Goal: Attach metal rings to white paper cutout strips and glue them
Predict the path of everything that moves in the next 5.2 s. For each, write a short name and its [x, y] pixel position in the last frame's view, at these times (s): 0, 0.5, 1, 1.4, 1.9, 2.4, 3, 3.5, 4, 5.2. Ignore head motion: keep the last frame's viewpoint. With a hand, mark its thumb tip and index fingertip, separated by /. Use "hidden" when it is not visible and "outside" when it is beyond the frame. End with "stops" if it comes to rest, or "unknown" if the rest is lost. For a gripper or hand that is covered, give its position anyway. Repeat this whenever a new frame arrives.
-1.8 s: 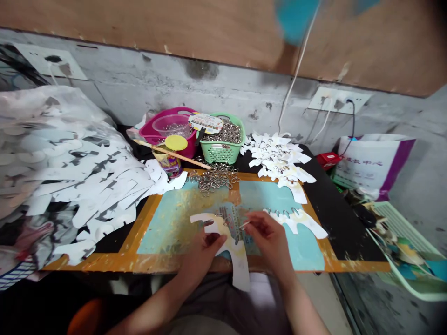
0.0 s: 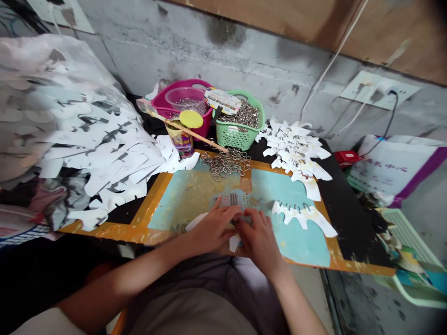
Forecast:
white paper cutout strip with metal rings: [235, 239] [237, 238] [236, 241] [236, 240] [237, 241] [236, 241] [237, 241] [236, 241] [236, 240] [245, 237]
left hand: [235, 229]/[245, 214] [236, 231]/[237, 236] [236, 230]/[238, 232] [236, 233]/[238, 235] [236, 238]/[240, 236] [229, 243]/[241, 237] [235, 229]/[242, 232] [223, 229]/[246, 221] [232, 229]/[236, 235] [227, 247]/[235, 239]
right hand: [242, 228]/[236, 225] [249, 237]/[241, 230] [245, 239]/[241, 245] [248, 235]/[240, 235] [251, 247]/[241, 239] [249, 245]/[243, 230] [251, 244]/[250, 228] [245, 249]/[235, 235] [249, 244]/[242, 234] [259, 228]/[253, 227]

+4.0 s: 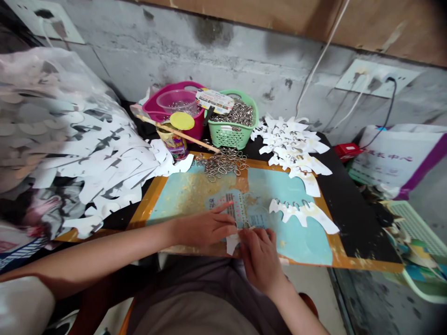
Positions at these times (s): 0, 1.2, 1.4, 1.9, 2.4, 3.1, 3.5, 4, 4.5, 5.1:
white paper cutout strip with metal rings: [233, 242] [241, 238] [232, 242] [235, 240] [238, 222] [237, 246] [230, 233] [229, 231] [225, 224] [224, 224]
left hand: [227, 231]/[232, 237] [223, 249]/[232, 241] [221, 247]/[231, 240] [235, 234]/[228, 234] [214, 195]/[223, 193] [233, 239]/[227, 250] [217, 212]/[224, 216] [223, 215]/[224, 217] [222, 214]/[219, 215] [220, 212]/[216, 214]
right hand: [246, 245]/[239, 236] [255, 228]/[248, 227] [242, 233]/[240, 229] [239, 233]/[238, 224] [248, 223]/[250, 227] [240, 226]/[239, 242] [240, 227]/[237, 240] [239, 222]/[238, 218] [232, 219]/[228, 215] [231, 217]/[228, 214]

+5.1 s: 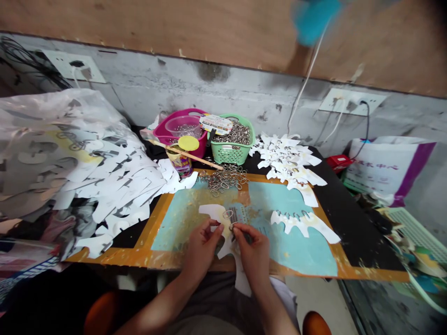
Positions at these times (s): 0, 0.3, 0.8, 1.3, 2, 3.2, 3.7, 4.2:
white paper cutout strip with metal rings: [229, 237] [228, 237] [235, 245] [237, 250] [239, 253] [243, 252] [240, 252] [238, 250]
left hand: [225, 225]/[221, 227] [224, 226]/[221, 226] [210, 249]/[194, 229] [233, 240]/[241, 228] [233, 245]/[235, 251] [236, 255]/[241, 251] [235, 241]/[237, 242] [224, 255]/[227, 254]
right hand: [236, 229]/[233, 227] [233, 230]/[231, 228] [244, 238]/[242, 246] [242, 242]/[239, 245] [244, 247]/[238, 252] [256, 261]/[242, 244] [247, 258]/[241, 243] [244, 264]/[235, 252]

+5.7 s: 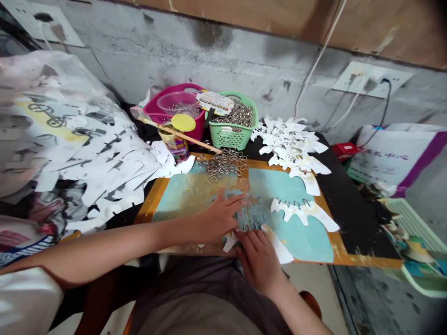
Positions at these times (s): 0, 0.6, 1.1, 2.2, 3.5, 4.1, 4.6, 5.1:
white paper cutout strip with metal rings: [237, 237] [237, 237] [233, 239] [236, 237] [237, 239] [237, 232] [239, 253] [238, 250]
left hand: [232, 225]/[229, 229] [226, 237]/[229, 236] [226, 235]/[229, 235] [223, 247]/[233, 241] [226, 250]/[232, 240] [215, 249]/[213, 233] [238, 241]/[237, 246] [235, 249]/[229, 248]
right hand: [240, 250]/[233, 234] [240, 252]/[230, 235] [239, 242]/[229, 227] [244, 247]/[239, 229] [248, 247]/[240, 241] [243, 236]/[248, 235] [243, 251]/[254, 262] [245, 254]/[248, 265]

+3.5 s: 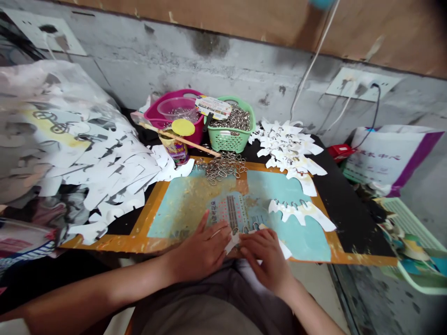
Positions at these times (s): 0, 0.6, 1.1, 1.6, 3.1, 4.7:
white paper cutout strip with metal rings: [237, 240] [237, 233] [239, 253] [238, 250] [240, 256] [242, 249]
left hand: [226, 251]/[232, 241] [215, 249]/[214, 235] [237, 241]/[236, 246] [235, 249]/[229, 249] [240, 244]/[236, 244] [242, 244]/[235, 254]
right hand: [247, 247]/[240, 242] [243, 236]/[247, 236] [242, 251]/[253, 262] [245, 253]/[247, 265] [250, 249]/[249, 258] [248, 246]/[244, 240]

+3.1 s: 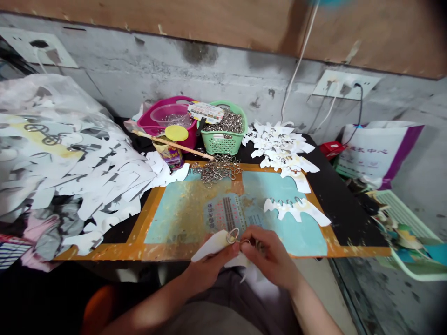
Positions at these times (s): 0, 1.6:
left hand: [236, 244]/[233, 244] [238, 243]/[233, 254]
right hand: [246, 247]/[246, 256] [243, 245]/[241, 240]

